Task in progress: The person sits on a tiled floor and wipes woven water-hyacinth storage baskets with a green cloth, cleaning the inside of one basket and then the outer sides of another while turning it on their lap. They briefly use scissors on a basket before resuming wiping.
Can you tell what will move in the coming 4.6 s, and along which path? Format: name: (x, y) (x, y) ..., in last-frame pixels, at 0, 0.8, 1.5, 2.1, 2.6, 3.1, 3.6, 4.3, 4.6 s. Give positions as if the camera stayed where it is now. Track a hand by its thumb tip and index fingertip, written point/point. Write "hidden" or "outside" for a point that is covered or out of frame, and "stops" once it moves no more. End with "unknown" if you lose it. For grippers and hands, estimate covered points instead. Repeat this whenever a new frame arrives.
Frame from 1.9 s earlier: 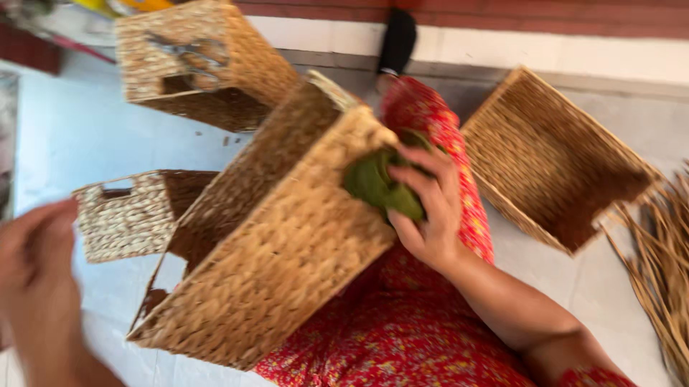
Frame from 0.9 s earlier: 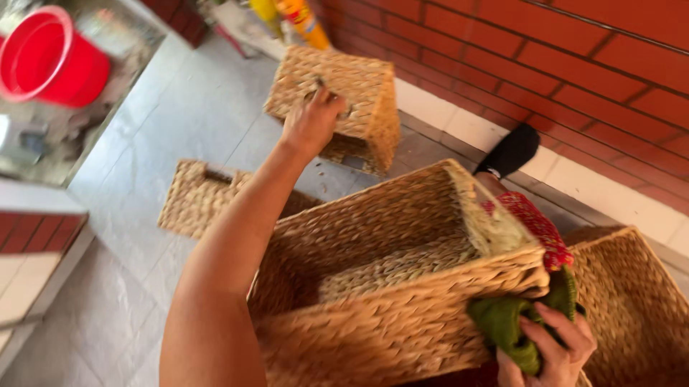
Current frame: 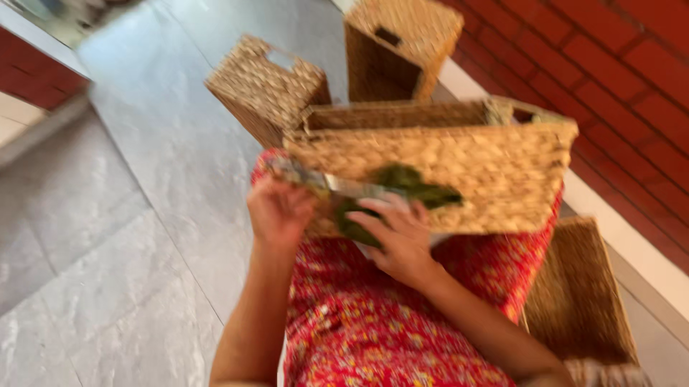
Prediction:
green cloth: (390, 197) (611, 193) (401, 157) stops
metal scissors: (321, 181) (340, 128) (329, 226) (548, 309) (513, 314) (541, 308) (507, 272) (489, 254) (485, 251)
left hand: (284, 187)/(276, 176) (284, 180)/(272, 170) (274, 276)/(259, 277) (456, 333)/(463, 329) (455, 243)/(459, 233) (463, 259)/(461, 264) (399, 275)/(401, 261) (433, 219)/(438, 215) (440, 216)/(441, 214)
right hand: (375, 241)/(362, 214) (602, 209)/(632, 187) (437, 257)/(430, 238) (550, 320)/(527, 285) (500, 296)/(494, 301) (555, 340)/(536, 297) (510, 309)/(514, 260) (492, 287)/(489, 241) (490, 281)/(482, 238)

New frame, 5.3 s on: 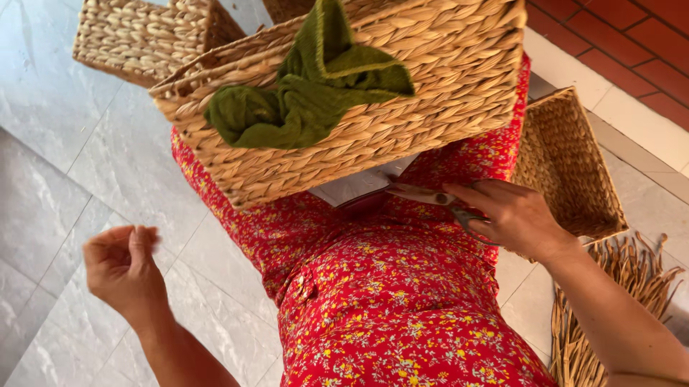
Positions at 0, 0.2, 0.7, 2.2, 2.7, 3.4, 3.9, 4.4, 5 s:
large rectangular woven basket: (350, 91) (350, 91) (350, 91) (379, 86) (395, 82) (389, 90) (389, 87) (380, 90) (386, 92)
green cloth: (310, 86) (310, 86) (310, 86) (346, 107) (441, 76) (449, 97) (449, 95) (366, 123) (501, 76)
metal scissors: (447, 201) (390, 189) hidden (144, 35) (147, 42) stops
left hand: (154, 226)/(138, 227) (172, 239)/(142, 226) (238, 203)/(229, 194) (167, 24)/(150, 18) (210, 76)/(223, 64) (269, 130)/(247, 117) (183, 76)/(247, 78) (178, 83)/(236, 74) (185, 91)/(244, 103)
right hand: (473, 223)/(448, 185) (412, 206)/(394, 174) (371, 169)/(368, 150) (349, 157)/(315, 127) (433, 103)/(428, 78) (431, 120)/(440, 101) (434, 118)/(441, 99) (356, 162)/(339, 131) (488, 110)/(485, 80)

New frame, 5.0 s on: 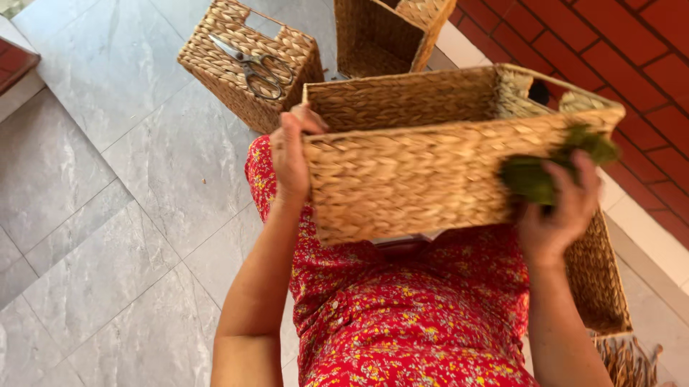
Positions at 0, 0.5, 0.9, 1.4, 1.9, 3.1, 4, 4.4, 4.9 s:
large rectangular woven basket: (452, 156) (469, 176) (468, 175) (467, 173) (462, 171) (433, 153) (439, 147) (436, 147) (444, 142)
green cloth: (554, 167) (612, 174) (603, 170) (583, 175) (567, 175) (410, 179) (367, 165) (550, 108) (349, 219)
left hand: (286, 114)/(325, 135) (371, 140)/(422, 139) (402, 214)/(395, 181) (397, 207)/(368, 184) (379, 233)/(347, 198) (335, 144)/(313, 156) (329, 126)/(314, 146) (347, 128)/(334, 137) (336, 133)/(334, 127)
right hand: (531, 191)/(537, 167) (601, 185)/(613, 171) (588, 182)/(604, 170) (570, 184)/(586, 172) (552, 185)/(568, 174) (419, 195)/(403, 179) (377, 192)/(369, 167) (531, 141)/(538, 113) (360, 255)/(334, 244)

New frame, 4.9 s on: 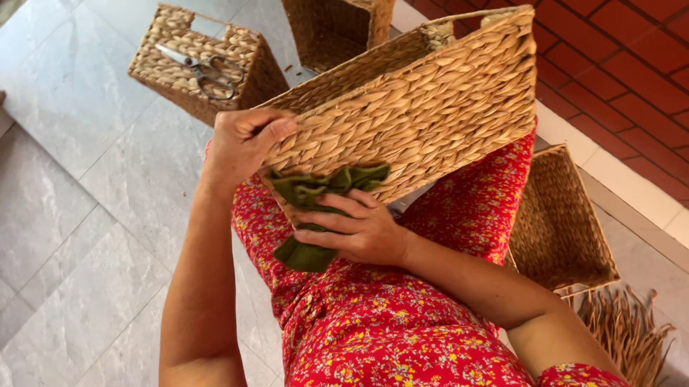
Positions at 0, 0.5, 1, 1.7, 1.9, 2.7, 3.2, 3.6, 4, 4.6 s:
large rectangular woven basket: (398, 116) (386, 118) (394, 109) (394, 118) (396, 114) (414, 111) (419, 109) (416, 106) (417, 112) (415, 105)
green cloth: (318, 206) (505, 100) (302, 208) (472, 90) (363, 129) (499, 56) (323, 172) (516, 65) (373, 169) (482, 99)
left hand: (290, 123)/(289, 117) (287, 118)/(286, 116) (280, 107)/(275, 116) (286, 107)/(287, 118) (274, 101)/(287, 112) (314, 99)/(313, 103) (307, 103)/(306, 108) (321, 102)/(320, 103) (309, 95)/(309, 97) (315, 98)/(313, 100)
right hand: (335, 240)/(305, 232) (495, 139)/(489, 105) (311, 247)/(278, 237) (456, 120)/(454, 81) (354, 162)/(338, 122) (480, 99)/(484, 63) (337, 205)/(303, 182) (500, 107)/(502, 80) (381, 195)/(356, 174) (481, 125)/(476, 102)

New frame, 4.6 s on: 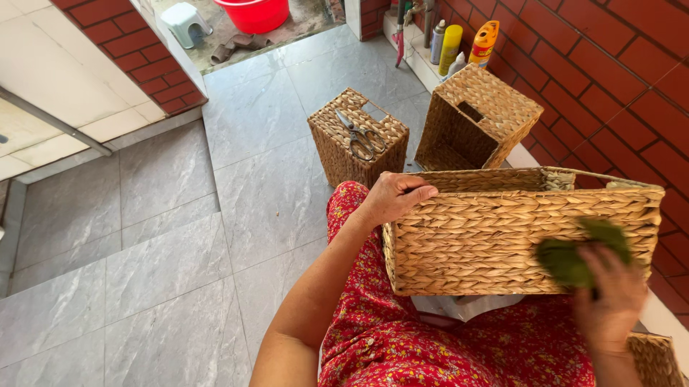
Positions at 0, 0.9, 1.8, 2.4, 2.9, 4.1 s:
green cloth: (584, 254) (484, 263) (612, 246) stops
right hand: (575, 277)/(577, 254) (482, 295)/(472, 262) (592, 269)/(606, 253) stops

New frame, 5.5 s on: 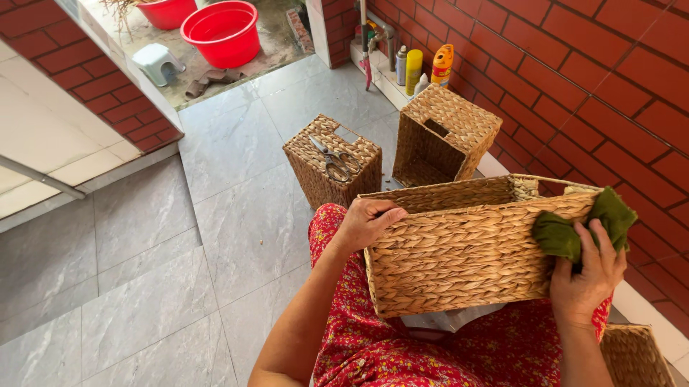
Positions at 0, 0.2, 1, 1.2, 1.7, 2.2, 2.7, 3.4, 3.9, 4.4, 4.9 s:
green cloth: (584, 228) (583, 226) (581, 245) (538, 245) (430, 246) (524, 255) (455, 284) (393, 284) (578, 276) (397, 264) (566, 247)
left hand: (403, 211)/(396, 215) (405, 209)/(398, 212) (421, 221)/(420, 223) (425, 226)/(425, 223) (405, 212)/(406, 212) (402, 194)/(399, 200) (399, 208)/(396, 210) (399, 201)/(394, 202) (405, 207)/(403, 207) (400, 200)/(396, 201) (407, 201)/(402, 204)

